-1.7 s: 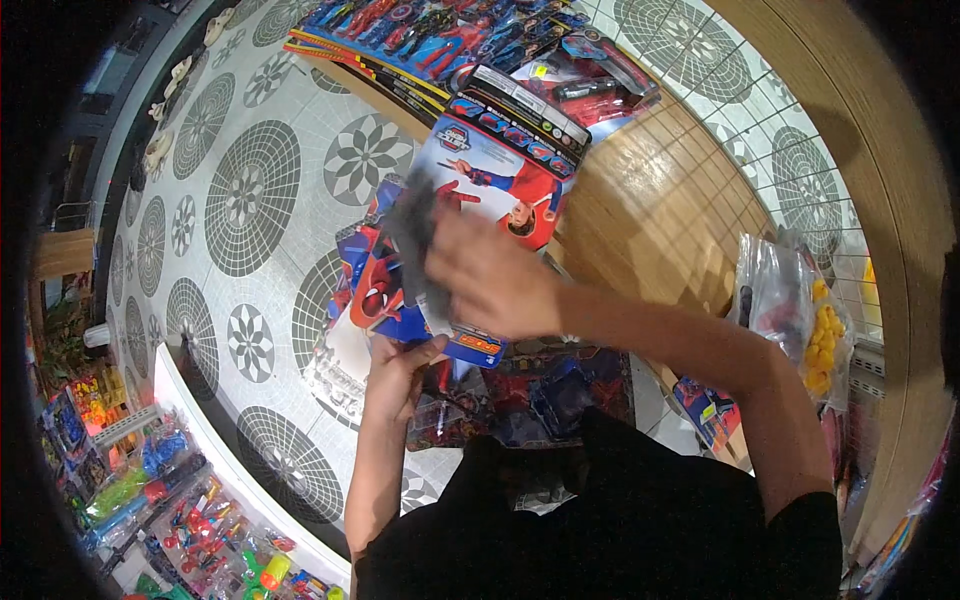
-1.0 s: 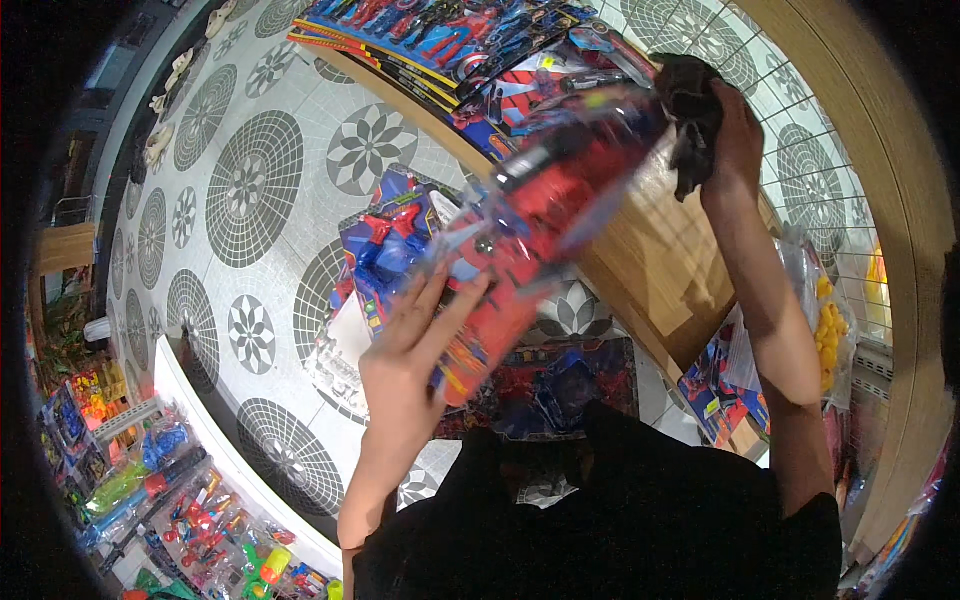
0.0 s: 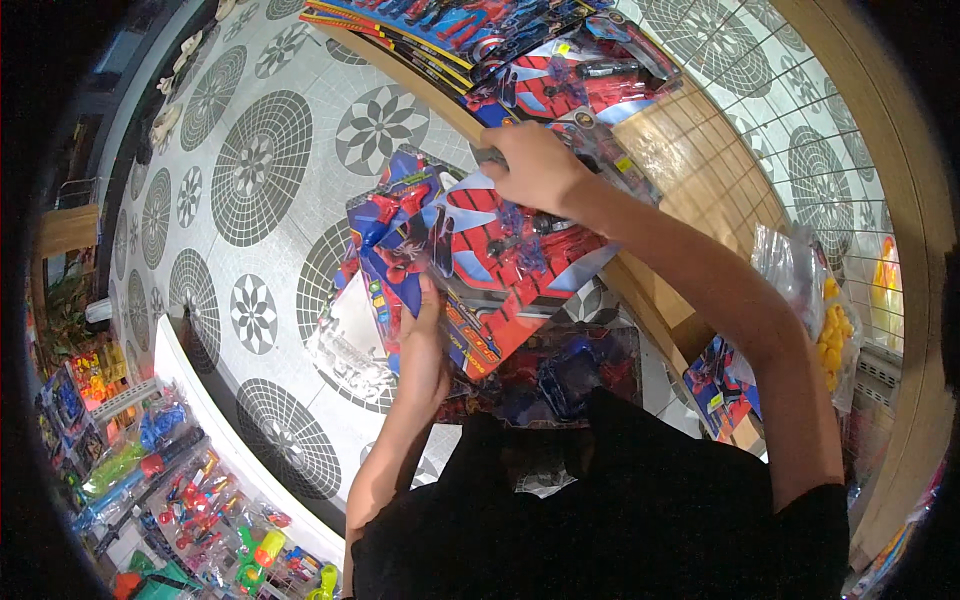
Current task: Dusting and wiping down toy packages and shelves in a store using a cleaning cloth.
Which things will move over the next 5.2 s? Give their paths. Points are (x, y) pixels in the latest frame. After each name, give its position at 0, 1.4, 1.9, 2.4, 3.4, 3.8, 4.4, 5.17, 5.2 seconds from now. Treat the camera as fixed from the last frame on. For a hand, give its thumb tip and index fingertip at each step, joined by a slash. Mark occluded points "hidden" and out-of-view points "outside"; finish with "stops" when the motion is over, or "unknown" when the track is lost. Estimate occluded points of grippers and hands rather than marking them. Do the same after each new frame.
dark grey cleaning cloth: (489, 156) (517, 219) (433, 217) (641, 305) (641, 151) (619, 138) (612, 210) (608, 223) (606, 223)
red and light blue superhero toy card: (510, 247) (487, 251) (526, 231) (519, 180) (586, 90) (567, 77) stops
crawling Spider-Man blister pack: (387, 222) (387, 222) (387, 222) (387, 222) (387, 222) (412, 295) (395, 313) (338, 298) (339, 296)
left hand: (421, 278)/(435, 263) (473, 305)/(457, 282) (485, 308)/(465, 289) (458, 292)/(434, 266) (381, 295)/(355, 279) (400, 288)/(376, 279) (421, 293)/(381, 286) (347, 276)/(338, 254) (339, 271)/(338, 250)
right hand: (486, 165)/(488, 152) (533, 196)/(539, 180) (438, 229)/(428, 211) (596, 274)/(593, 282) (632, 101)/(617, 110) (608, 85)/(597, 91) (601, 170)/(602, 194) (593, 194)/(590, 208) (589, 196)/(586, 209)

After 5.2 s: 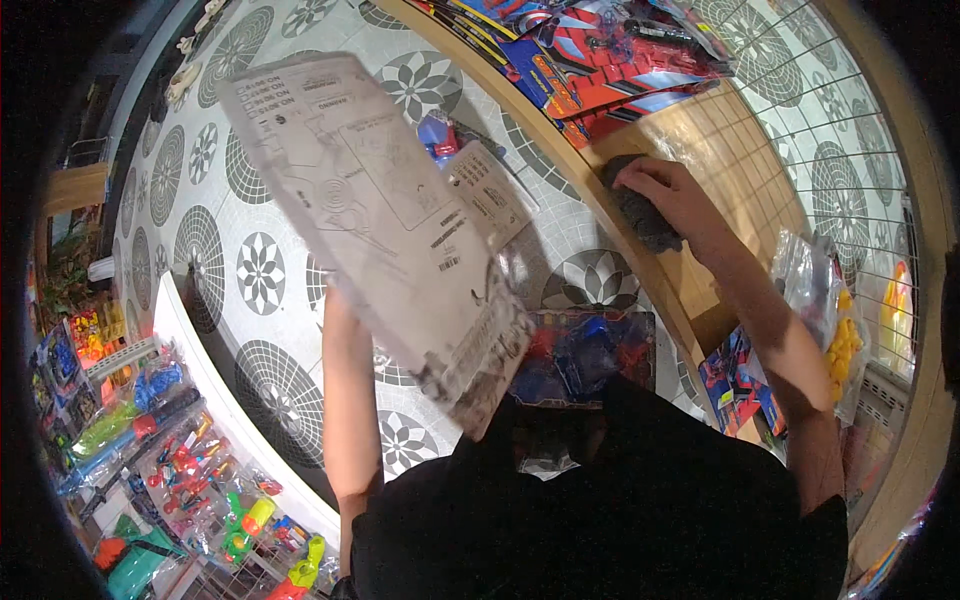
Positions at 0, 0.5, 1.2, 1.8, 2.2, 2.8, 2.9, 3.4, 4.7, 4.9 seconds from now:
dark grey cleaning cloth: (641, 206) (622, 211) (752, 248) (745, 226) (552, 169) (511, 206) (581, 141) (528, 282) (719, 294) (758, 306)
crawling Spider-Man blister pack: (382, 232) (477, 236) (639, 201) (611, 200) (618, 201) (626, 204) (610, 205) (620, 208) (626, 210) (695, 224)
left hand: (360, 227)/(359, 206) (409, 254)/(439, 242) (469, 257)/(528, 242) (512, 285)/(504, 270) (510, 281)/(499, 275) (506, 281)/(498, 273) (514, 278)/(504, 268) (447, 235)/(502, 243) (548, 305)/(527, 289) (616, 325)/(628, 279)
right hand: (627, 176)/(621, 189) (606, 152)/(588, 169) (760, 177)/(745, 179) (716, 189)/(721, 191) (601, 202)/(580, 164) (565, 248)/(522, 212) (636, 196)/(602, 155) (548, 353)/(502, 338) (742, 240)/(711, 259) (789, 223)/(738, 254)

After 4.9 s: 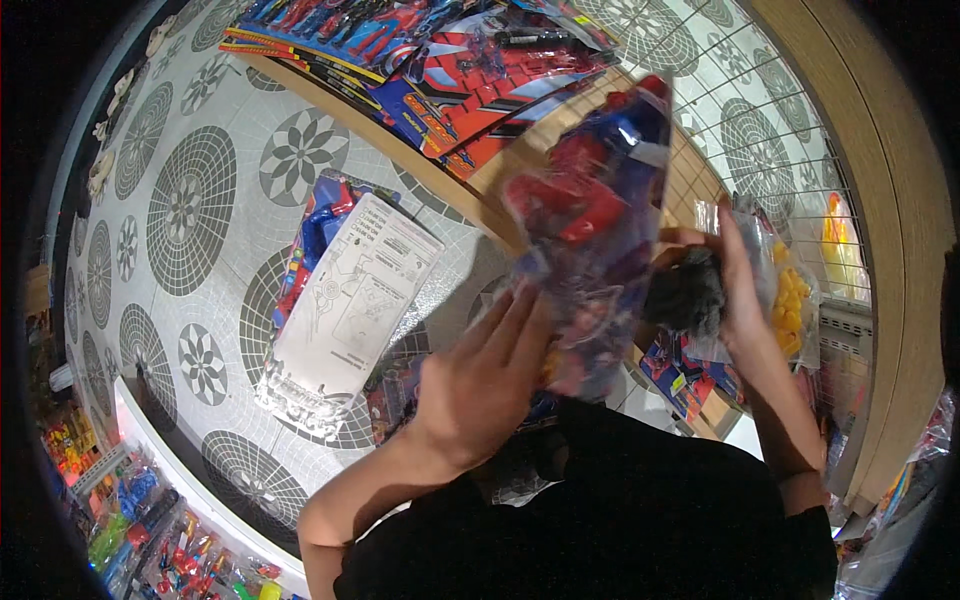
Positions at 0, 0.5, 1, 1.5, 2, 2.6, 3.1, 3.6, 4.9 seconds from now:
dark grey cleaning cloth: (686, 292) (655, 250) (630, 243) (643, 236) (627, 223) (640, 263) (615, 255) (630, 259) (604, 265)
crawling Spider-Man blister pack: (593, 232) (598, 180) (577, 174) (579, 169) (581, 161) (571, 167) stops
crawling Spider-Man blister pack: (351, 307) (351, 307) (351, 307) (351, 307) (351, 307) (351, 307) (354, 293) (335, 303) (497, 230)
left hand: (534, 354)/(535, 306) (488, 297)/(509, 252) (448, 345)/(452, 311) (466, 356)/(471, 324) (470, 363)/(475, 332) (331, 317)/(302, 290) (318, 319)/(289, 306) (307, 330)/(299, 336) (408, 334)/(414, 324)
right hand: (702, 199)/(652, 245) (650, 212)/(645, 208) (630, 206)/(625, 205) (551, 268)/(536, 228) (559, 237)/(532, 203) (647, 218)/(648, 231) (608, 221)/(608, 238) (632, 203)/(636, 227) (582, 182)/(561, 184)

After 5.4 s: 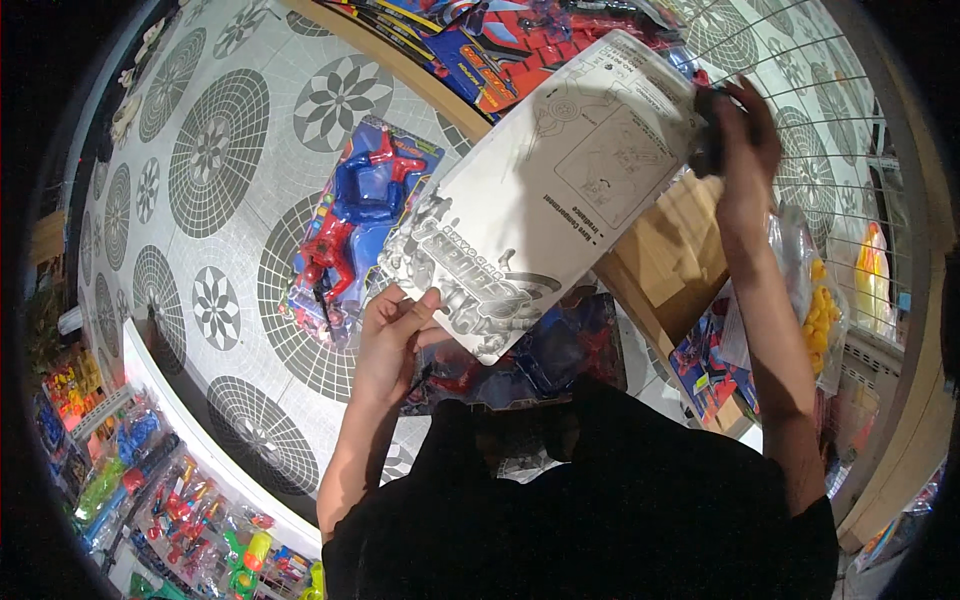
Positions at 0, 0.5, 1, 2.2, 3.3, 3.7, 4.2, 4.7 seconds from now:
dark grey cleaning cloth: (708, 132) (525, 175) (579, 84) (522, 186) (726, 338) (749, 257) (706, 175) (712, 197)
crawling Spider-Man blister pack: (543, 195) (546, 201) (546, 201) (545, 205) (626, 300) (665, 206) (630, 136) (640, 129)
left hand: (434, 295)/(440, 286) (433, 296)/(432, 299) (436, 291)/(438, 288) (421, 285)/(428, 287) (523, 412)/(535, 380) (553, 350)/(583, 322) (386, 267)/(373, 237) (339, 268)/(306, 243)
right hand: (724, 106)/(728, 84) (483, 248)/(440, 202) (627, 140)/(576, 99) (519, 248)/(464, 215) (789, 234)/(703, 239) (754, 199)/(745, 182) (722, 130)/(709, 120) (723, 135)/(705, 145)

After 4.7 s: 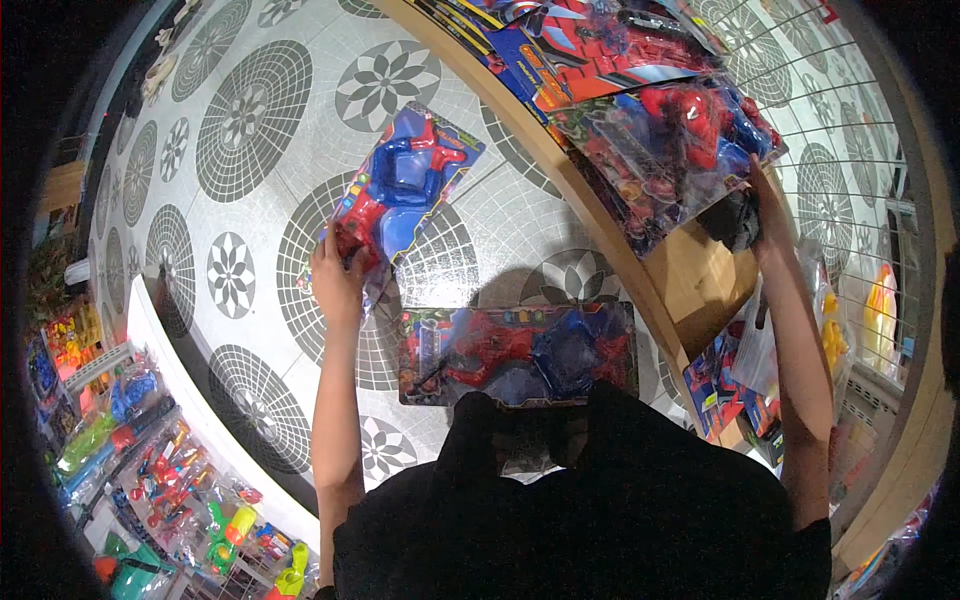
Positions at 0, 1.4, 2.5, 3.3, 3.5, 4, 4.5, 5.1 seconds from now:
dark grey cleaning cloth: (730, 219) (635, 336) (552, 80) (393, 237) (579, 177) (523, 198) (420, 94) (606, 6)
crawling Spider-Man blister pack, blue card: (390, 202) (670, 175) (423, 129) (473, 106) (445, 126) (452, 127) (466, 135) (471, 131)
left hand: (359, 254)/(328, 225) (471, 247)/(423, 188) (390, 212)/(396, 195) (421, 265)/(396, 226) (411, 264)/(387, 236) (415, 268)/(386, 238) (414, 262)/(393, 251) (392, 260)/(371, 249)
right hand: (746, 160)/(728, 169) (632, 247)/(619, 214) (534, 49)/(483, 36) (457, 303)/(415, 254) (579, 123)/(573, 98) (530, 220)/(522, 190) (468, 92)/(447, 70) (610, 1)/outside

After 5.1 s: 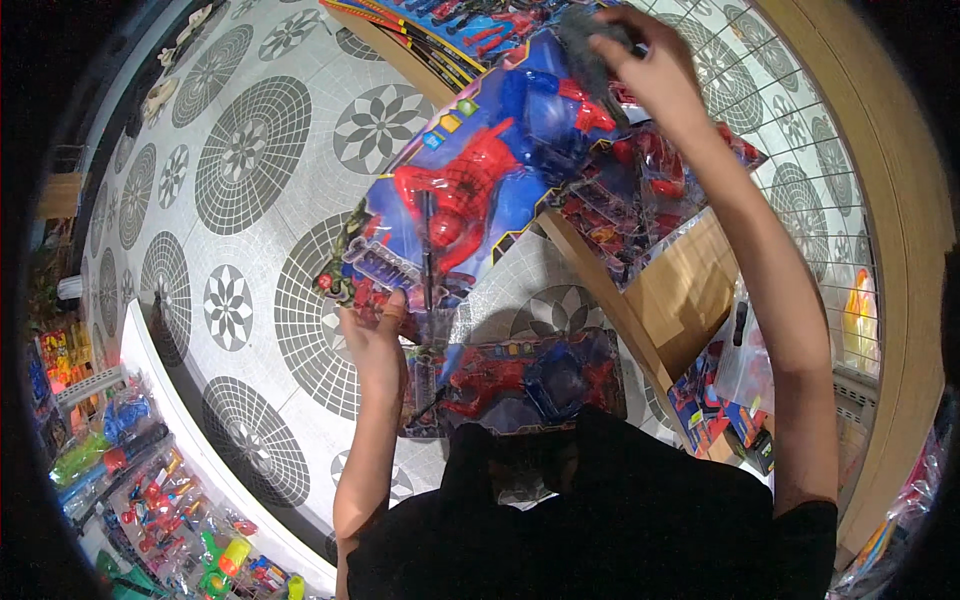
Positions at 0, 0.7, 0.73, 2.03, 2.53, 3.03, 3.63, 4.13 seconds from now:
dark grey cleaning cloth: (597, 52) (604, 53) (604, 49) (507, 83) (532, 59) (431, 107) (390, 161) (363, 142)
crawling Spider-Man blister pack, blue card: (480, 177) (487, 178) (485, 176) (471, 182) (479, 172) (477, 171) (497, 185) (487, 201)
left hand: (397, 293)/(376, 282) (409, 288)/(389, 280) (406, 289)/(387, 281) (372, 279)/(383, 254) (399, 272)/(375, 238) (419, 296)/(384, 246) (476, 321)/(455, 285) (466, 307)/(458, 275)
right hand: (601, 48)/(597, 34) (594, 51)/(608, 41) (594, 43)/(608, 31) (512, 121)/(516, 103) (542, 95)/(522, 60) (452, 135)/(431, 127) (419, 156)/(414, 148) (381, 138)/(379, 119)

